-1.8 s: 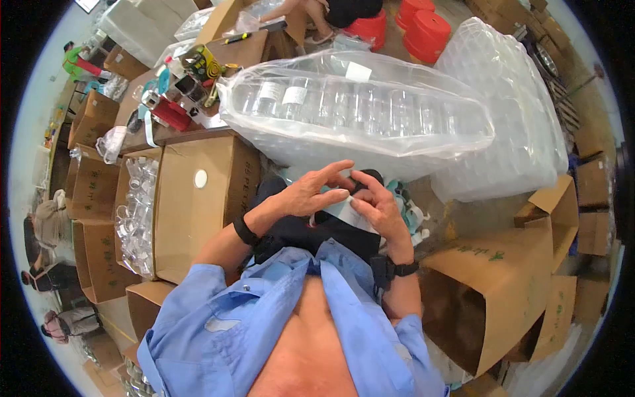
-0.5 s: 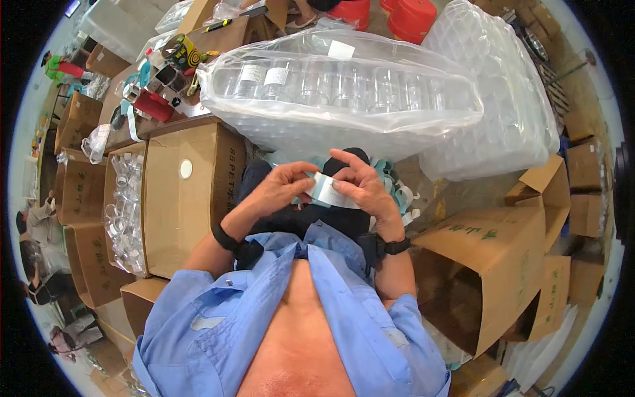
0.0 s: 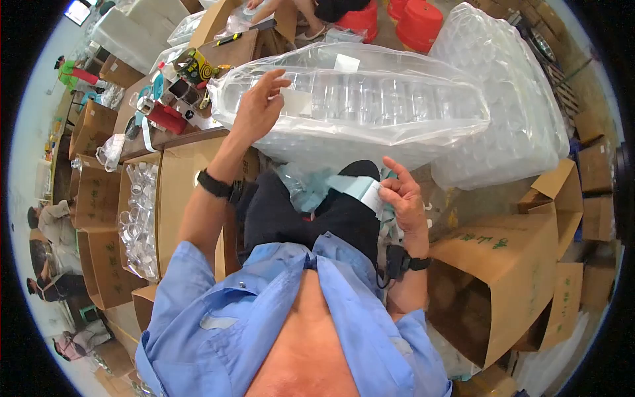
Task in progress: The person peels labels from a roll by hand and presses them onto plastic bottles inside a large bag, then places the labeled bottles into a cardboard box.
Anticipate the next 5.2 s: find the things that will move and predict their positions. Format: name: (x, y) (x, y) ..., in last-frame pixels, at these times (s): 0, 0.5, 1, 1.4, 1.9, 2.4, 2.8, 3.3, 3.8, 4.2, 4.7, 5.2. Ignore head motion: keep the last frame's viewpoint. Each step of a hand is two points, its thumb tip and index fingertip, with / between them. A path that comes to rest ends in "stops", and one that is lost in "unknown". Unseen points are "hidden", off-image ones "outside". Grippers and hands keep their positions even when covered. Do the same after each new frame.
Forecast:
label strip with blue backing: (363, 191) (369, 198) (369, 197) (357, 199) (346, 201) (344, 201) (349, 206) (367, 190) (374, 195) (378, 195) (372, 196) (362, 202)
white printed label: (296, 103) (304, 98) (311, 94) (316, 90) stops
white printed label: hidden hidden hidden hidden (338, 197) (338, 195) (343, 203) (329, 102) (339, 98) (346, 95) (354, 92) (351, 92)
left hand: (279, 96)/(283, 72) (293, 80)/(304, 57) (327, 85)/(323, 60) (334, 120)/(343, 96) (329, 182)/(340, 155) (335, 199)/(337, 178) (333, 193)/(343, 188) (322, 89)/(326, 71) (331, 78)/(335, 58) (341, 81)/(342, 57) (362, 119)/(361, 87) (365, 186)/(372, 160)
right hand: (382, 191)/(385, 160) (386, 196)/(390, 165) (387, 196)/(390, 166) (367, 196)/(368, 165) (352, 193)/(352, 161) (344, 193)/(344, 162) (355, 204)/(351, 168) (391, 198)/(395, 164) (397, 205)/(401, 172) (399, 204)/(402, 173) (391, 204)/(394, 170) (371, 199)/(373, 165)

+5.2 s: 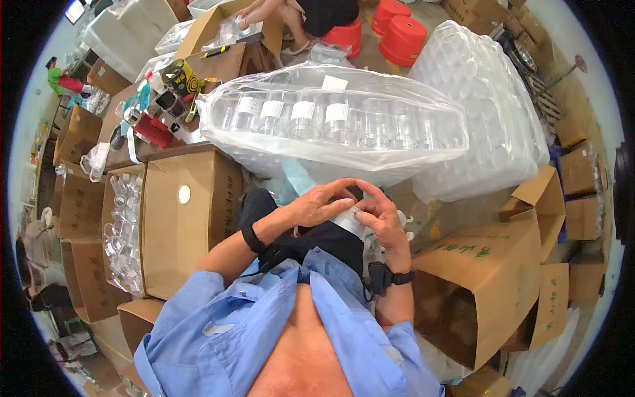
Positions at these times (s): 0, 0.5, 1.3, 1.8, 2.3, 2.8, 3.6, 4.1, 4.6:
label strip with blue backing: (348, 219) (329, 208) (357, 225) (364, 214) (381, 212) (386, 212) (377, 217) (346, 209) (349, 218)
white printed label: hidden (313, 196) (349, 220) (341, 194) (356, 119) (362, 118) (372, 117) stops
white printed label: hidden hidden hidden hidden hidden hidden hidden (334, 201) (345, 213)
left hand: (351, 204)/(358, 179) (299, 183)/(303, 162) (345, 218)/(351, 210) (337, 189)/(344, 179) (348, 105)/(358, 85) (366, 107)/(374, 88) (379, 197)/(391, 175) (320, 186)/(327, 158) (342, 213)/(347, 200)
right hand: (358, 216)/(359, 183) (338, 210)/(341, 178) (358, 222)/(354, 187) (382, 222)/(383, 188) (397, 223)/(403, 190) (400, 222)/(406, 189) (385, 216)/(389, 184) (358, 212)/(361, 179) (349, 212)/(351, 179)

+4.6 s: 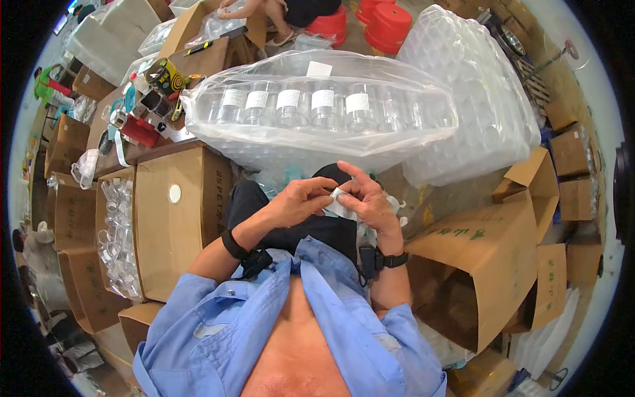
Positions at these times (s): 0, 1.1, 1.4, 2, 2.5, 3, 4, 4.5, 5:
label strip with blue backing: (340, 204) (347, 208) (365, 191) (380, 201) (385, 203) (386, 204) (369, 205) (324, 212) (306, 203)
white printed label: (336, 199) (340, 203) (336, 168) (366, 104) hidden hidden (388, 103) stops
left hand: (333, 199)/(337, 186) (334, 194)/(343, 189) (331, 156)/(337, 146) (360, 94)/(373, 72) (371, 94)/(387, 74) (395, 96)/(402, 75) (383, 163)/(393, 144) (315, 205)/(325, 169) (280, 190)/(281, 169)
right hand: (340, 198)/(340, 165) (352, 206)/(349, 171) (383, 204)/(388, 172) (395, 215)/(403, 184) (401, 217)/(408, 187) (400, 219)/(408, 189) (382, 214)/(386, 180) (324, 204)/(324, 167) (310, 201)/(311, 167)

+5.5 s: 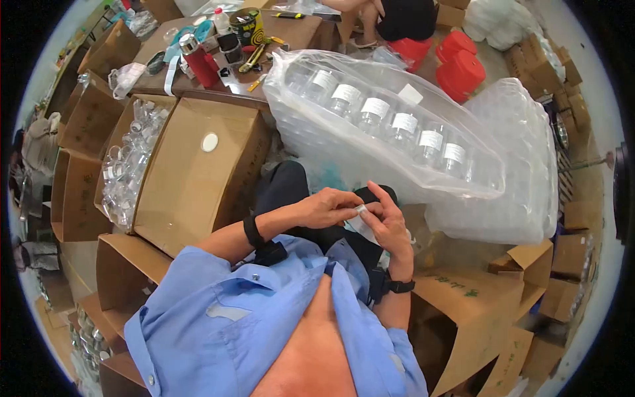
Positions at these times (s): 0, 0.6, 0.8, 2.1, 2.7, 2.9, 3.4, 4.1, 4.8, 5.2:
label strip with blue backing: (361, 221) (367, 214) (368, 219) (373, 218) (366, 218) (361, 218) (372, 219) (385, 231) (394, 235) (448, 204)
white printed label: (360, 214) (317, 87) (311, 76) hidden hidden (288, 70) stops
white printed label: hidden hidden hidden hidden hidden hidden hidden (378, 223) (381, 226) (405, 160)
left hand: (355, 214)/(362, 204) (308, 83)/(316, 68) (300, 65)/(308, 50) (291, 68)/(305, 43) (301, 76)/(307, 44) (349, 142)/(359, 110) (364, 209)/(388, 187) (382, 228)/(389, 214) (384, 219)/(390, 216) (410, 154)/(421, 143)
right hand: (364, 213)/(370, 184) (380, 218)/(388, 191) (379, 220)/(389, 193) (385, 220)/(392, 195) (378, 221)/(385, 194) (373, 222)/(382, 195) (375, 214)/(390, 183) (386, 225)/(395, 196) (398, 230)/(406, 199) (460, 210)/(473, 184)

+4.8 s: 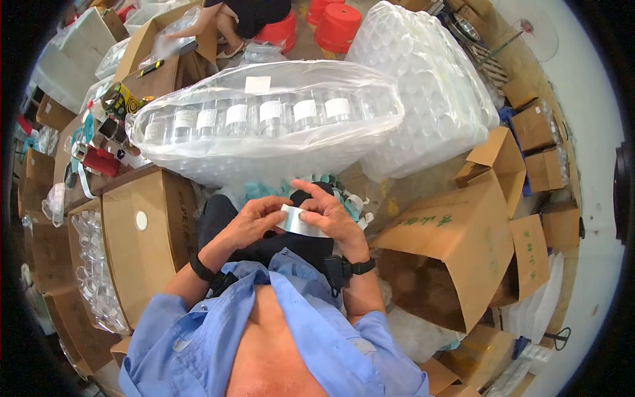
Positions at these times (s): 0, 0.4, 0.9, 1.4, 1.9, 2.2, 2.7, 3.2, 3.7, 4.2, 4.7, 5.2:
label strip with blue backing: (303, 222) (343, 163) (349, 165) (356, 165) (354, 164) (356, 170) (355, 180) (306, 187) (319, 184) (337, 152) (328, 149) (336, 146)
white printed label: (292, 219) (276, 148) hidden hidden hidden hidden (365, 108) stops
left hand: (284, 214)/(292, 206) (268, 143)/(276, 125) (353, 99)/(364, 82) (358, 92)/(364, 81) (378, 97)/(373, 84) (372, 122)/(381, 109) (334, 148)/(343, 123) (207, 147)/(206, 140) (181, 150)/(168, 147) (170, 147)/(161, 141) (168, 148)/(160, 147) (169, 151)/(158, 152)
right hand: (303, 217)/(295, 184) (360, 161)/(361, 128) (365, 154)/(365, 139) (365, 158)/(365, 145) (365, 161)/(363, 149) (371, 163)/(367, 156) (364, 177)/(364, 160) (313, 180)/(312, 160) (326, 148)/(342, 135) (348, 130)/(357, 120) (334, 129)/(351, 119) (345, 127)/(360, 118)

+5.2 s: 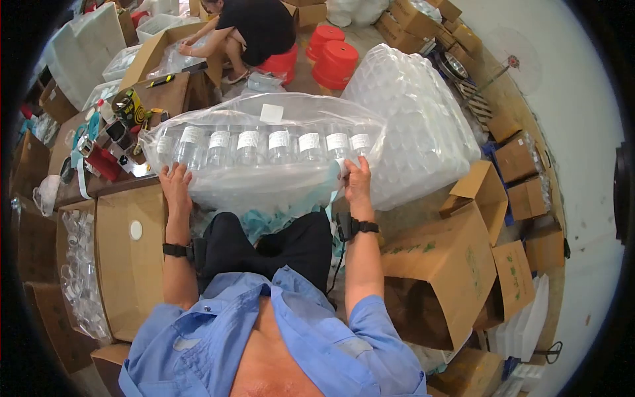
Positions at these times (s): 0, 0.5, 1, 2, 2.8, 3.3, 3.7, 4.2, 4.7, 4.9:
label strip with blue backing: (334, 177) (343, 195) (342, 187) (332, 211) hidden hidden hidden (330, 223) hidden hidden
white printed label: (165, 145) hidden hidden (170, 129) (166, 122) (194, 113) hidden hidden hidden hidden
pair of clear plastic bottles: (178, 148) (184, 154) (183, 152) (181, 140) (181, 129) (208, 130) (185, 109) (206, 136) (204, 131) (171, 174)
clear plastic bottle: (360, 147) (362, 149) (361, 150) (335, 141) (330, 136) (331, 137) (331, 136) (332, 137) stops
left hand: (180, 165)/(167, 164) (186, 173)/(172, 171) (180, 164)/(180, 163) (193, 155)/(181, 146) (176, 136)/(176, 132) (204, 141)/(204, 132) (200, 144)/(186, 125) (216, 155)/(207, 136) (197, 151)/(195, 134) (169, 195)/(159, 178)
right hand: (345, 160)/(357, 153) (349, 160)/(353, 153) (355, 152)/(352, 151) (329, 160)/(337, 143) (324, 160)/(328, 144) stops

